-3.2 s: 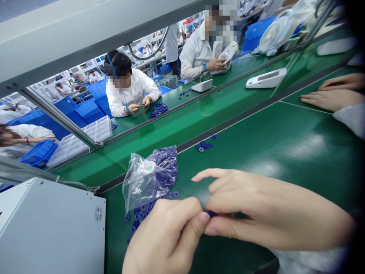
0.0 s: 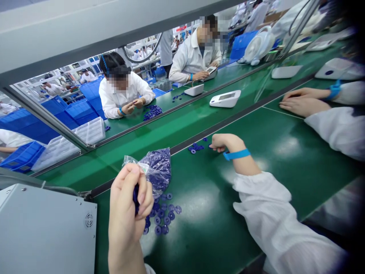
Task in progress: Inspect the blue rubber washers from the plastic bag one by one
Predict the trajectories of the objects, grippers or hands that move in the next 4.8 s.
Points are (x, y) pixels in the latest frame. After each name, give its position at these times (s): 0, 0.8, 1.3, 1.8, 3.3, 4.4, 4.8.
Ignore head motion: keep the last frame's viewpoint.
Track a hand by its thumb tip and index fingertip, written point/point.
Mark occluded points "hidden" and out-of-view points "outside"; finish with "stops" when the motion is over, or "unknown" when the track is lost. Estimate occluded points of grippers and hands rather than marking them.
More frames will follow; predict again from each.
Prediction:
handful of blue rubber washers: (137, 198) (171, 196) hidden hidden (163, 209) stops
blue rubber washer: (210, 147) (202, 146) (202, 146) (202, 146) hidden hidden hidden
blue rubber washer: hidden hidden hidden hidden (192, 227) (193, 217) (191, 220)
left hand: (140, 165)/(141, 180) (175, 171)/(173, 186) unknown
right hand: (207, 147)/(213, 150) (178, 218)/(186, 216) (175, 196)/(180, 205) (179, 192)/(172, 199) (203, 231)/(187, 210) (199, 219)/(200, 239) (196, 218)/(194, 223)

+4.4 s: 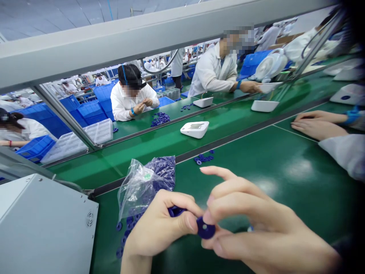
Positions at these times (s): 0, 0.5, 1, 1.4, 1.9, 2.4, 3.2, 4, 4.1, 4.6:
handful of blue rubber washers: (176, 212) (175, 212) (177, 211) (177, 208) (147, 191) (165, 193) (172, 208) (174, 216) (175, 217) (176, 219)
blue rubber washer: (205, 227) (204, 228) (204, 228) (203, 223) (172, 196) (187, 225) stops
blue rubber washer: hidden hidden hidden hidden hidden hidden (186, 188) (203, 236) (204, 238) (205, 241)
left hand: (206, 223)/(218, 233) (206, 226)/(217, 233) (207, 221)/(217, 230) (200, 209)/(198, 226) (149, 165)/(153, 174) (167, 167)/(174, 170) (178, 177)/(193, 186) (206, 266)/(210, 230) outside/(212, 232) (211, 262)/(218, 241)
right hand: (209, 230)/(211, 250) (207, 229)/(206, 233) (207, 223)/(218, 234) (201, 226)/(197, 221) (179, 195)/(176, 203) (176, 180)/(168, 179) (198, 186)/(191, 193) (218, 224)/(212, 245) (217, 227)/(217, 246) (213, 234)/(217, 249)

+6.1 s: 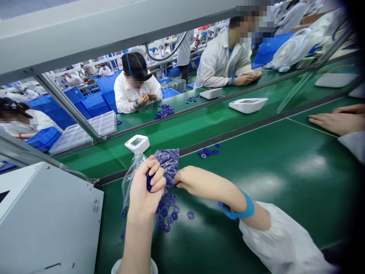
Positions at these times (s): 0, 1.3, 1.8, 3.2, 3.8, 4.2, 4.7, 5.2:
handful of blue rubber washers: (150, 180) (178, 197) (179, 206) (174, 205) (172, 200) stops
blue rubber washer: hidden (193, 180) (209, 210) (203, 211) (198, 205) (199, 209) (200, 212) (200, 212)
left hand: (156, 161)/(152, 161) (190, 165)/(198, 186) (208, 216)/(217, 226) (200, 218)/(220, 213) (196, 204)/(214, 208) (196, 206)/(216, 215) (197, 206)/(216, 220) (198, 209)/(205, 215)
right hand: (180, 184)/(185, 190) (196, 180)/(194, 183) (212, 223)/(197, 199) (207, 210)/(195, 203) (203, 207)/(195, 202) (202, 212)/(196, 206) (202, 219)/(197, 207) (201, 218)/(194, 207)

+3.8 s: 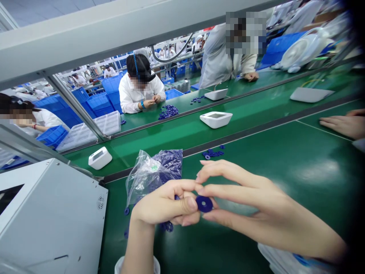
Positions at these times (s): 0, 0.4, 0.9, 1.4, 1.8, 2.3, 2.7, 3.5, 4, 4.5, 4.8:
handful of blue rubber washers: (177, 199) (178, 199) (179, 201) (178, 201) (177, 193) (148, 179) (164, 183) (192, 195) (182, 189) (182, 199) (182, 199)
blue rubber washer: (204, 203) (205, 208) (206, 211) (206, 211) (203, 195) (185, 195) (182, 195) hidden hidden hidden hidden
blue rubber washer: hidden hidden hidden hidden hidden hidden hidden hidden (204, 188) (208, 217) (208, 217)
left hand: (202, 202)/(220, 207) (202, 204)/(222, 214) (204, 204)/(222, 219) (204, 207)/(211, 214) (200, 189)/(204, 196) (153, 159)/(148, 165) (160, 150)/(170, 156) (199, 163)/(204, 177) (208, 190)/(213, 191) (214, 234)/(207, 217) (215, 232)/(213, 217)
right hand: (209, 206)/(201, 201) (208, 211)/(202, 205) (208, 218)/(203, 205) (207, 217)/(200, 205) (211, 199)/(208, 205) (187, 201)/(190, 203) (191, 169)/(185, 169) (196, 187)/(197, 197) (211, 190)/(207, 190) (211, 221)/(209, 210) (210, 223)/(204, 206)

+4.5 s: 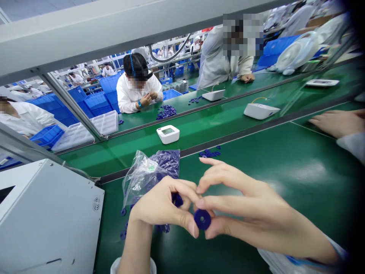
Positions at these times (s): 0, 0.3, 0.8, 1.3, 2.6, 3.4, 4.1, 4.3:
handful of blue rubber washers: (177, 200) (177, 200) (177, 200) (176, 201) (155, 179) (180, 192) (179, 201) (177, 198)
blue rubber washer: (202, 218) (202, 219) (202, 221) (202, 221) (180, 197) hidden hidden hidden
blue rubber washer: hidden hidden hidden hidden hidden hidden (204, 207) (199, 201)
left hand: (208, 236)/(202, 218) (209, 234)/(207, 219) (202, 258)/(203, 219) (203, 255)/(203, 218) (162, 162)/(156, 160) (186, 160)/(189, 175) (201, 205)/(224, 224) (203, 209)/(211, 211)
right hand: (205, 222)/(203, 211) (204, 225)/(199, 208) (207, 229)/(199, 210) (203, 226)/(196, 212) (180, 198)/(178, 202) (184, 186)/(183, 197) (200, 194)/(200, 207) (203, 207)/(194, 188)

